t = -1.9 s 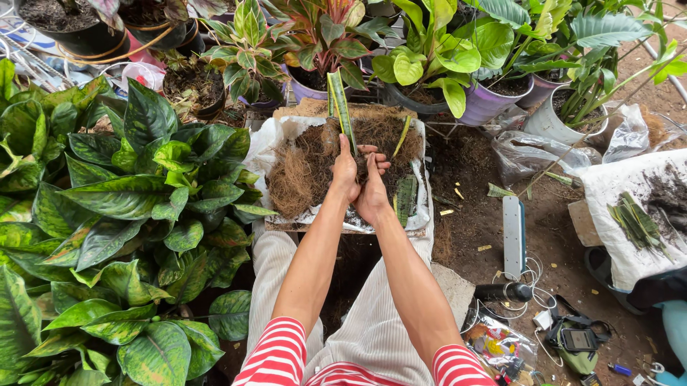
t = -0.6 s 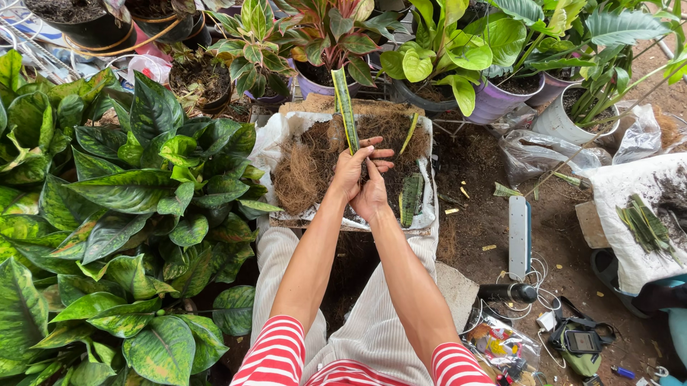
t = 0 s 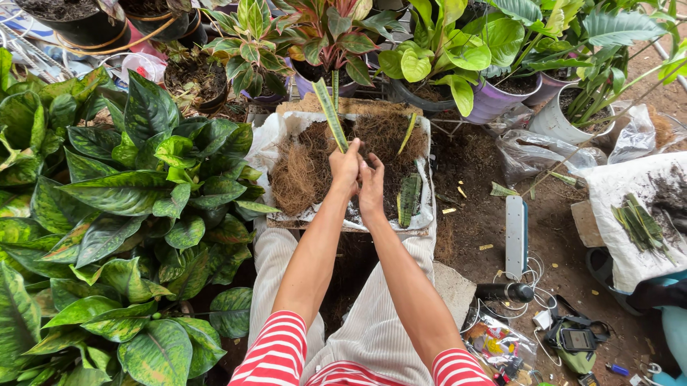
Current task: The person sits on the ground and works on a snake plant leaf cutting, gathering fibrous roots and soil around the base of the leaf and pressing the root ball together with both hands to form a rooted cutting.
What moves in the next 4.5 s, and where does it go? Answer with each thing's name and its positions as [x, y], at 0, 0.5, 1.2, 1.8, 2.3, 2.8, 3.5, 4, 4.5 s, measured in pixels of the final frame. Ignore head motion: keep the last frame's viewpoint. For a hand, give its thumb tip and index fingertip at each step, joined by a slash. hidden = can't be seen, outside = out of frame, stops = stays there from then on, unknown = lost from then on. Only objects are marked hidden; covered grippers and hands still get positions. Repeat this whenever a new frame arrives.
snake plant leaf cutting with soil root ball: [336, 127] [334, 120] [338, 120] [332, 117] [321, 116] [336, 116] [340, 108] [331, 119] [334, 126]
left hand: [358, 131]/[363, 137] [357, 127]/[359, 135] [333, 123]/[356, 135] [324, 114]/[355, 123] [314, 105]/[345, 119] [330, 109]/[358, 121] [358, 105]/[356, 128] [347, 117]/[344, 134] [349, 129]/[345, 145]
right hand: [364, 154]/[367, 145] [359, 157]/[355, 150] [346, 161]/[347, 151] [346, 148]/[351, 142] [342, 143]/[348, 138] [356, 141]/[357, 138] [401, 137]/[398, 140] [345, 228]/[360, 189] [362, 244]/[357, 191]

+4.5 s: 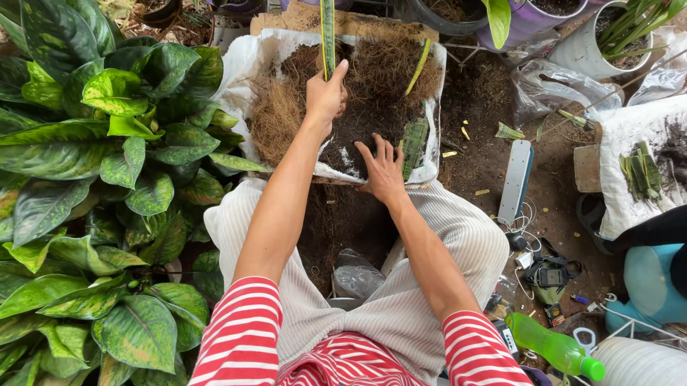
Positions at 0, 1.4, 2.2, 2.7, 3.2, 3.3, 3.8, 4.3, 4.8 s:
snake plant leaf cutting with soil root ball: [328, 51] [303, 41] [353, 55] [375, 56] [368, 45] [368, 43] [378, 42] stops
left hand: [347, 57]/[341, 78] [315, 61]/[320, 83] [376, 82]/[384, 70] [399, 79]/[409, 66] [369, 69]/[400, 68] [369, 70]/[398, 76] [367, 75]/[384, 74] [352, 67]/[393, 76] [350, 70]/[385, 75]
right hand: [356, 191]/[353, 134] [354, 103]/[364, 106] [401, 64]/[391, 66] [417, 73]/[402, 89] [400, 73]/[387, 84] [393, 77]/[381, 86] [385, 80]/[385, 68] [376, 87]/[372, 79] [376, 95]/[374, 70]

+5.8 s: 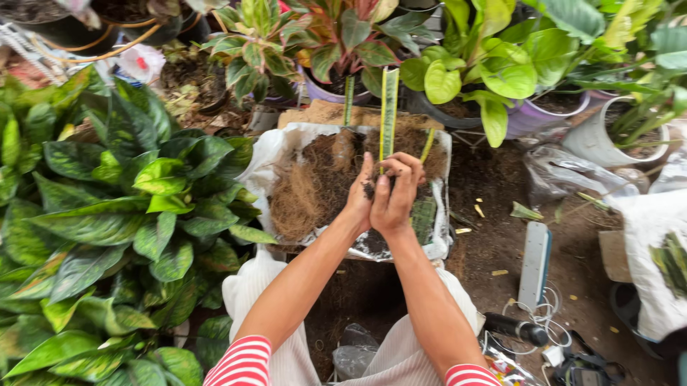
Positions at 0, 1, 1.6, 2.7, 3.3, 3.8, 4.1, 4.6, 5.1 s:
snake plant leaf cutting with soil root ball: [388, 129] [383, 136] [357, 144] [357, 122] [360, 123] [363, 123] [359, 121] stops
left hand: [365, 157]/[399, 164] [391, 169]/[398, 162] [376, 159]/[378, 152] [371, 149]/[384, 135] [375, 154]/[396, 135] [381, 155]/[401, 143] [375, 145]/[395, 145] [372, 140]/[381, 154] [374, 140]/[382, 154]
right hand: [383, 175]/[385, 163] [390, 172]/[399, 155] [381, 161]/[394, 146] [392, 158]/[391, 154] [400, 161]/[399, 155] [395, 166]/[400, 155] [398, 157]/[411, 148] [393, 159]/[397, 147] [387, 160]/[377, 151]

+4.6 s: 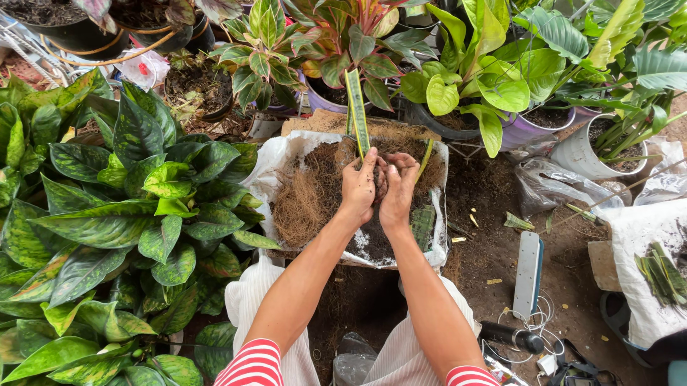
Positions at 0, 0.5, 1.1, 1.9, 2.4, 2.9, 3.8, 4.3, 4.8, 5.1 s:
snake plant leaf cutting with soil root ball: [361, 129] [362, 126] [366, 131] [395, 114] [383, 131] [395, 139] [392, 145] [389, 140] [395, 146] [388, 141]
left hand: [373, 149]/[380, 163] [375, 150]/[382, 163] [381, 155]/[387, 156] [368, 134]/[378, 111] [368, 148]/[361, 124] [367, 147]/[366, 131] [362, 167]/[386, 169] [357, 165]/[378, 169] [364, 165]/[382, 169] [356, 154]/[372, 167]
right hand: [393, 168]/[397, 156] [387, 168]/[376, 160] [398, 160]/[412, 153] [379, 143]/[371, 134] [371, 155]/[361, 155] [373, 162]/[374, 160] [373, 174]/[371, 172] [368, 170]/[369, 162] [371, 169]/[373, 171] [373, 175]/[367, 169]

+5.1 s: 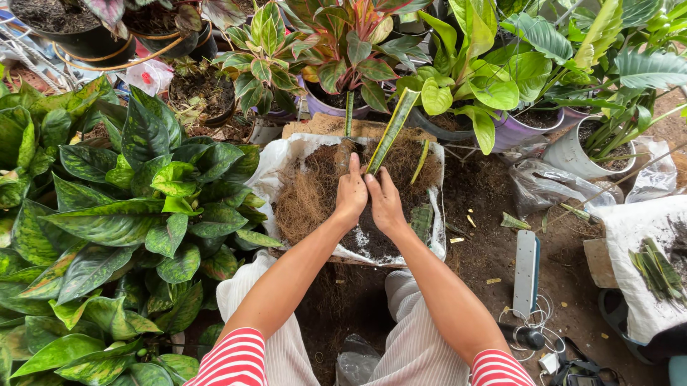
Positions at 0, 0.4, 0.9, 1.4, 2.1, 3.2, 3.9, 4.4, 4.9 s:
snake plant leaf cutting with soil root ball: [385, 143] [378, 136] [384, 147] [384, 143] [379, 142] [375, 139] [376, 137] [366, 136] [362, 137]

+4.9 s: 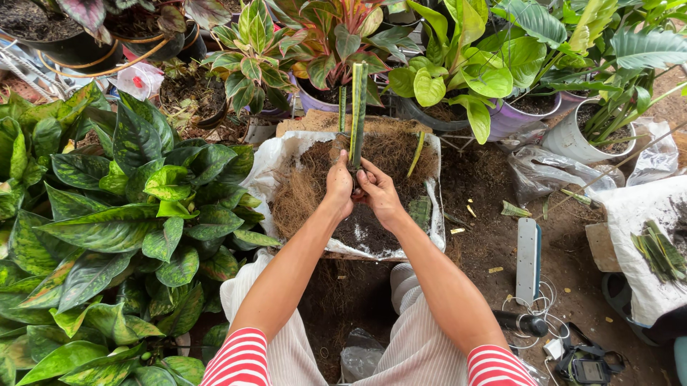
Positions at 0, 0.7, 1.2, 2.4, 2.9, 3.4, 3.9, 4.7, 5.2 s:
snake plant leaf cutting with soil root ball: [356, 131] [360, 127] [367, 126] [360, 126] [356, 124] [385, 127] [379, 123] [396, 141] [395, 135]
left hand: [341, 152]/[360, 165] [341, 146]/[358, 157] [343, 149]/[360, 163] [333, 149]/[360, 160] [330, 152]/[355, 163] [355, 152]/[365, 175] [343, 152]/[365, 172] [361, 153]/[363, 172] [353, 152]/[361, 174]
right hand: [359, 174]/[357, 157] [362, 172]/[356, 161] [361, 173]/[354, 165] [355, 177]/[354, 162] [355, 181]/[355, 163] [368, 168]/[347, 170] [367, 168]/[354, 169] stops

